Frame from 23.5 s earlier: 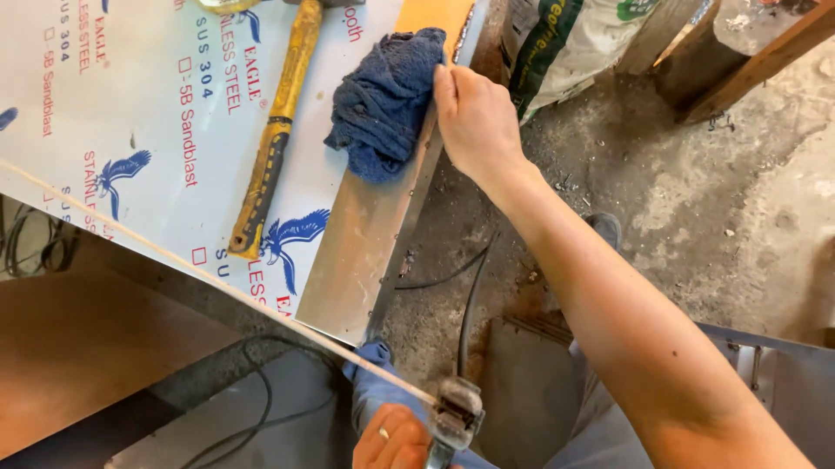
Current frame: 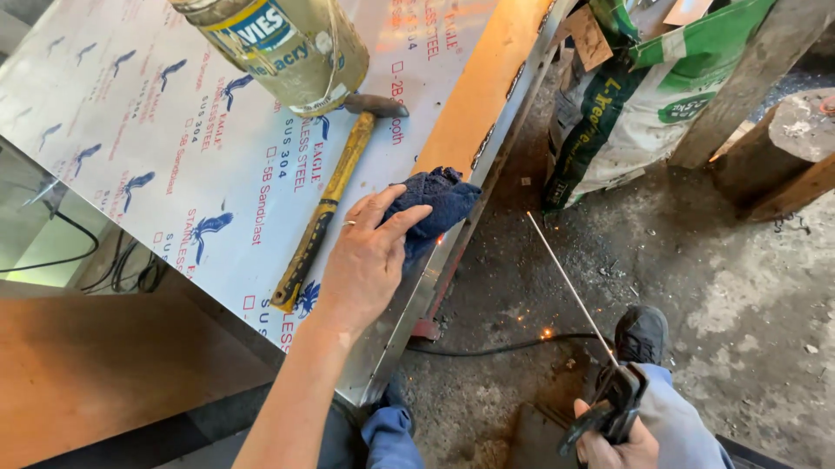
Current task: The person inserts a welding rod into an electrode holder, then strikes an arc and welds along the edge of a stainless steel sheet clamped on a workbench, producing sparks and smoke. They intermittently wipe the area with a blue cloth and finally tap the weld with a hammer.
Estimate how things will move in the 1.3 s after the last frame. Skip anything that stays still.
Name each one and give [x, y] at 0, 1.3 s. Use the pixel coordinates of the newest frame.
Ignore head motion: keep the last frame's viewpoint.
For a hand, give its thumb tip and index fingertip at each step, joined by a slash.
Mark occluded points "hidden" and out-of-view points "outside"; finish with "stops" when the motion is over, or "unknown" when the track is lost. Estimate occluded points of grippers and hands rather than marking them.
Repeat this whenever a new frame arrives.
blue cloth: [433, 206] [416, 223]
left hand: [399, 239]/[424, 209] [411, 255]/[390, 212]

